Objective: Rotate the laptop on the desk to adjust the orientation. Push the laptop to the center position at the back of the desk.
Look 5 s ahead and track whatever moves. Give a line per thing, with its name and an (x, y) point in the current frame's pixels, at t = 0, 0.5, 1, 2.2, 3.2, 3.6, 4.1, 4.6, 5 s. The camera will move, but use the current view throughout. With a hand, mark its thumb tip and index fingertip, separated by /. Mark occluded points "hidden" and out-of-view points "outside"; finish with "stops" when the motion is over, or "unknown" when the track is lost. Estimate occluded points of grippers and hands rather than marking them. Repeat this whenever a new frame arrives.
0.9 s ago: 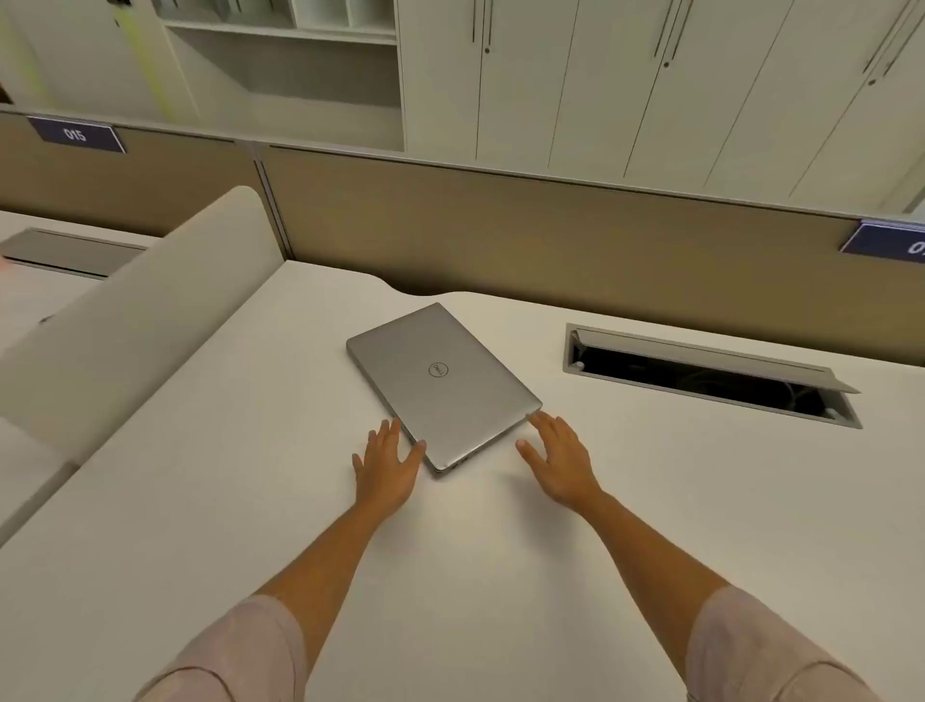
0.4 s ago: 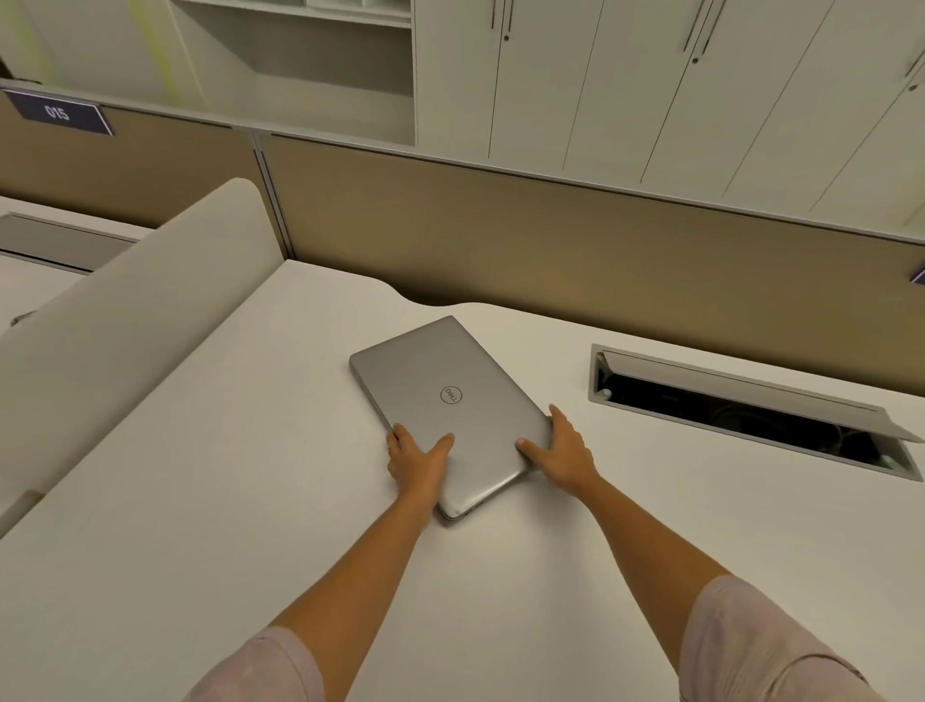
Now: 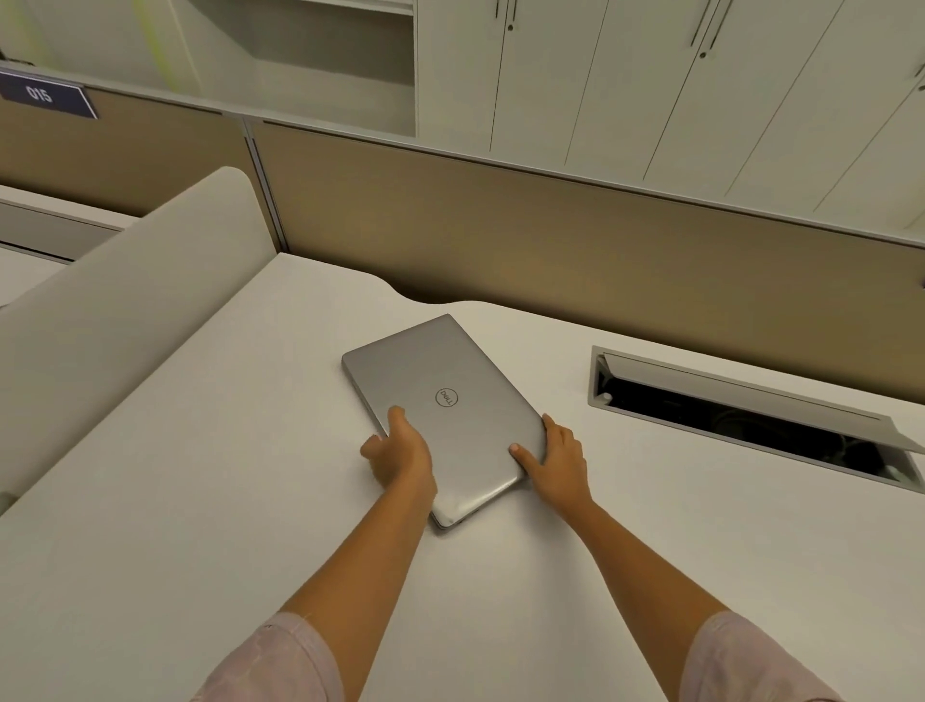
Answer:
silver Dell laptop: (447, 408) (450, 428) (498, 507) (569, 627) (565, 631) (562, 622) (558, 612) (605, 617) (608, 597)
left hand: (396, 412)/(386, 437) (395, 413)/(402, 441) (449, 517)/(440, 540) (488, 573)/(459, 584) (471, 672)/(435, 616) outside (447, 697)/outside (462, 565)/(449, 571) (483, 487)/(472, 489)
right hand: (512, 444)/(546, 418) (511, 471)/(544, 455) (581, 558)/(602, 515) outside (647, 594)/(667, 577) (605, 522)/(638, 483) (601, 511)/(618, 475) (692, 586)/(718, 580) (714, 627)/(747, 642)

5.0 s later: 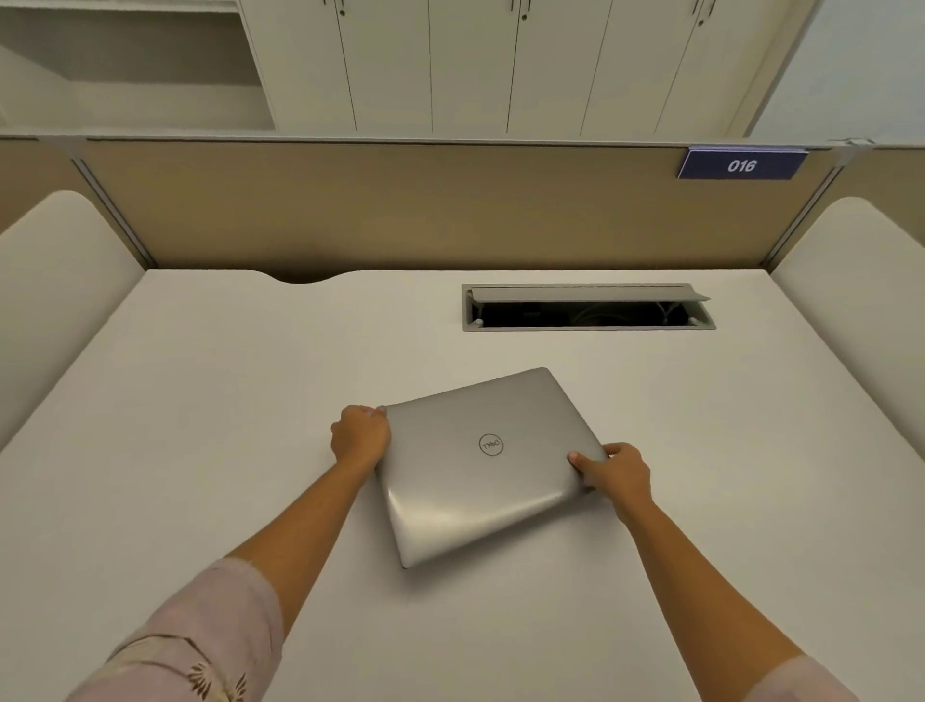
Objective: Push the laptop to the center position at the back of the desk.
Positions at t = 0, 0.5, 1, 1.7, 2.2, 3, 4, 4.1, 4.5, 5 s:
silver Dell laptop: (487, 456) (504, 462) (506, 462) stops
left hand: (379, 409)/(373, 417) (415, 401)/(407, 408) (421, 399)/(404, 394) (470, 537)/(437, 468) (469, 533)/(440, 467) (455, 583)/(408, 521) (459, 588)/(411, 528) (459, 588)/(411, 529) (457, 588)/(411, 528) (460, 519)/(416, 459)
right hand: (569, 454)/(595, 458) (584, 489)/(624, 488) (589, 495)/(627, 493) (547, 525)/(559, 471) (547, 522)/(560, 471) (565, 551)/(578, 499) (569, 567)/(584, 511) (569, 567)/(584, 511) (568, 566)/(583, 510) (570, 508)/(582, 454)

